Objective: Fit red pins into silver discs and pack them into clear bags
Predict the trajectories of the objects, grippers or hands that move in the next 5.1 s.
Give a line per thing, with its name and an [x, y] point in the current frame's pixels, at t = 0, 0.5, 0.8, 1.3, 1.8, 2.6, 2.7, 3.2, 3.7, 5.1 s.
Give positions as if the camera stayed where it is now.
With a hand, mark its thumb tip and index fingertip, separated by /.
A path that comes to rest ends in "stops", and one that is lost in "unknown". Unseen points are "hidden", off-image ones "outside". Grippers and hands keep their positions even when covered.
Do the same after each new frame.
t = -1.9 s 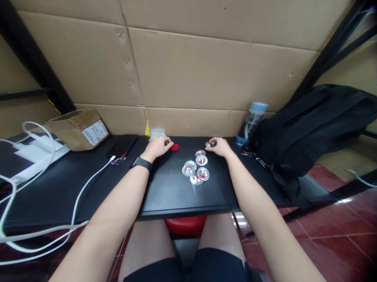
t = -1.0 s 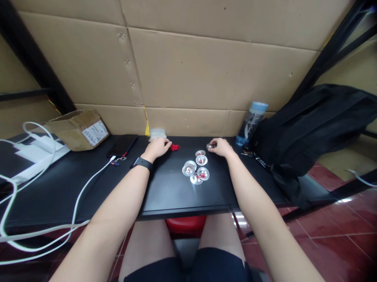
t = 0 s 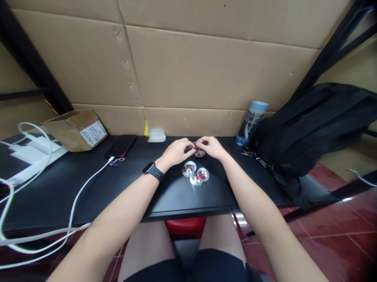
silver disc: [196, 146] [193, 147] [194, 146] [210, 146] [210, 145] [209, 145] [209, 147] [209, 147] [209, 147] hidden
red pin: [196, 147] [192, 147] [184, 146] [173, 145] [173, 145] hidden hidden hidden hidden hidden
left hand: [195, 151]/[195, 150] [193, 150]/[192, 150] [190, 145]/[190, 147] [171, 144]/[170, 145] [171, 145]/[171, 145] [165, 144]/[172, 141] [165, 143]/[172, 140] [165, 143]/[171, 140] [166, 142]/[171, 140] [184, 148]/[185, 147]
right hand: [197, 144]/[198, 148] [191, 144]/[196, 149] [192, 145]/[196, 141] [207, 147]/[211, 142] [207, 149]/[209, 146] [207, 145]/[209, 143] [208, 141]/[210, 143] [209, 139]/[210, 143] [223, 137]/[222, 132] [197, 152]/[195, 152]

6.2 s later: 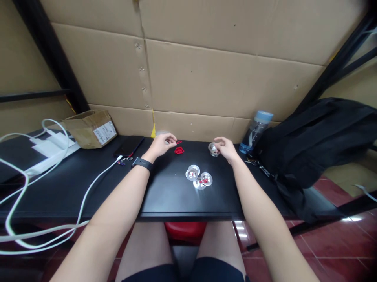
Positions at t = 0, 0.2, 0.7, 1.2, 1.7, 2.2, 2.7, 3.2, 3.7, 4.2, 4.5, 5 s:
silver disc: [191, 175] [191, 175] [191, 175] [191, 175] [191, 175] [191, 175] [191, 175] [191, 166] [190, 167] [195, 153] [196, 152] [197, 149]
red pin: [191, 175] [191, 175] [191, 175] [191, 175] [191, 175] [191, 175] [191, 175] [192, 167] [193, 159] [194, 152] [194, 152] [194, 148]
left hand: [178, 144]/[176, 142] [180, 148]/[177, 146] [178, 149]/[177, 146] [177, 148]/[177, 146] [178, 145]/[179, 145] [181, 146]/[183, 146] [195, 169]/[194, 165] [195, 173]/[196, 170] [189, 166]/[190, 167] [193, 153]/[195, 151] [194, 152]/[196, 150] [196, 153]/[194, 144]
right hand: [212, 144]/[213, 141] [217, 150]/[216, 147] [216, 152]/[216, 148] [214, 152]/[213, 151] [214, 149]/[212, 150] [212, 147]/[213, 151] [212, 148]/[214, 152] [213, 147]/[214, 151] [204, 151]/[203, 152] [192, 160]/[193, 155] [192, 160]/[193, 153] [195, 151]/[197, 148]

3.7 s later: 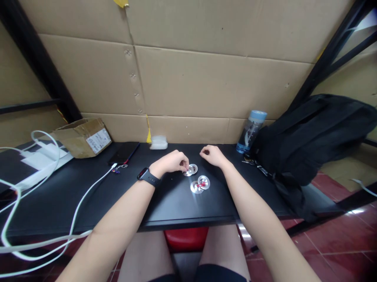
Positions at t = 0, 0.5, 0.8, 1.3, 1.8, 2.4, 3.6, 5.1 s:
silver disc: [188, 171] [192, 156] [192, 156] [193, 152] [202, 149] [211, 156] [211, 157] hidden
silver disc: [193, 168] [193, 168] [193, 168] [193, 168] [193, 168] [193, 168] [193, 168] [198, 153]
red pin: [190, 163] [190, 155] [191, 155] [191, 152] [188, 161] [185, 152] hidden hidden
red pin: hidden [191, 170] [191, 170] [191, 170] [191, 170] [191, 170] [191, 170] [198, 155]
left hand: [186, 170]/[187, 171] [189, 157]/[191, 155] [190, 156]/[192, 154] [192, 156]/[190, 147] [186, 161]/[189, 163] [182, 150]/[185, 151] [179, 154]/[180, 149] [193, 154]/[193, 154]
right hand: [201, 153]/[200, 155] [188, 164]/[190, 159] [188, 164]/[189, 157] [191, 155]/[193, 152] [199, 153]/[202, 148] [211, 158]/[210, 154] [212, 161]/[211, 155] [192, 161]/[192, 149]

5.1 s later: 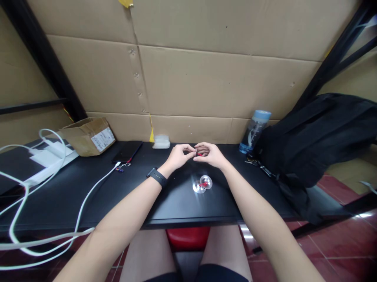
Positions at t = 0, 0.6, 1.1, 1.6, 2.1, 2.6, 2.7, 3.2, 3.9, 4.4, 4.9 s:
silver disc: [201, 152] [212, 148] [213, 156] [213, 156] [214, 156] hidden hidden hidden hidden hidden hidden
silver disc: [206, 183] [206, 183] [206, 183] [206, 183] [206, 183] [206, 189] [207, 189] [207, 182] [200, 155] [200, 149] [213, 154]
red pin: [200, 154] [178, 146] [178, 150] [178, 150] hidden hidden hidden hidden hidden hidden hidden
red pin: [204, 185] [204, 185] [204, 185] [204, 185] [204, 185] [205, 190] [206, 190] [207, 184] [202, 158] [193, 146] [179, 152]
left hand: [196, 153]/[195, 154] [177, 148]/[174, 141] [176, 150]/[176, 145] [176, 150]/[176, 147] [202, 175]/[205, 171] [207, 185]/[210, 188] [208, 188]/[211, 188] [207, 184]/[208, 186] [196, 157]/[200, 156] [189, 148]/[188, 144] [176, 154]/[178, 148]
right hand: [194, 160]/[195, 149] [210, 155]/[211, 147] [214, 161]/[212, 153] [213, 161]/[212, 155] [213, 162]/[211, 154] [210, 158]/[211, 154] [210, 158]/[211, 154] [210, 157]/[211, 153] [205, 157]/[204, 147] [195, 157]/[197, 145] [212, 159]/[214, 153]

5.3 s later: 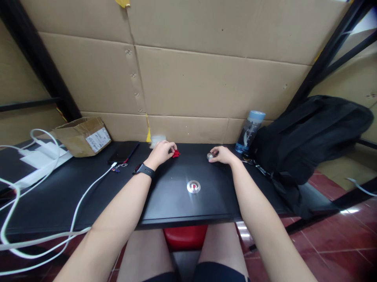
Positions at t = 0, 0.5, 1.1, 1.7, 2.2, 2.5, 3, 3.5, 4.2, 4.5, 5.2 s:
silver disc: [193, 186] [193, 187] [190, 160] [193, 151] [206, 147] [211, 153] [211, 156] hidden hidden hidden hidden
red pin: [194, 186] [194, 187] [193, 159] [192, 150] [173, 144] [173, 148] hidden hidden hidden hidden hidden
left hand: [172, 153]/[176, 151] [173, 153]/[175, 149] [168, 147]/[174, 144] [191, 151]/[191, 151] [173, 144]/[173, 144] [172, 148]/[171, 149] [171, 147]/[171, 149] [169, 146]/[172, 145] [173, 147]/[174, 146] stops
right hand: [210, 162]/[210, 154] [197, 191]/[188, 179] [193, 160]/[192, 159] [192, 150]/[195, 151] [199, 152]/[204, 145] [209, 157]/[211, 151] [210, 160]/[211, 153] [211, 161]/[210, 153] [211, 162]/[210, 154] [210, 165]/[210, 159] [209, 163]/[208, 158]

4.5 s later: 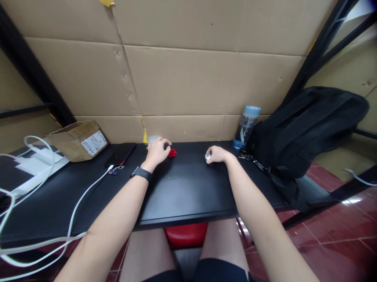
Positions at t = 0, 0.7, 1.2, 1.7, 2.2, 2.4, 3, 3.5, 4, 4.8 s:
stack of silver discs: [208, 156] [207, 155] [214, 147] [210, 149] [202, 151] [196, 156] [192, 161] [188, 161] [181, 163] [173, 156]
left hand: [169, 147]/[170, 146] [169, 146]/[171, 146] [170, 146]/[172, 146] [173, 147]/[176, 148] [190, 149]/[200, 156] [186, 149]/[198, 157] [194, 155]/[198, 156] [190, 153]/[191, 157] [184, 148]/[183, 158] [200, 174]/[191, 178]
right hand: [208, 163]/[207, 157] [206, 161]/[204, 156] [211, 139]/[213, 142] [205, 145]/[210, 145] [199, 142]/[197, 147] [194, 145]/[192, 151] [192, 152]/[191, 152] [200, 152]/[198, 152] [198, 157]/[196, 156] [195, 160]/[192, 160]

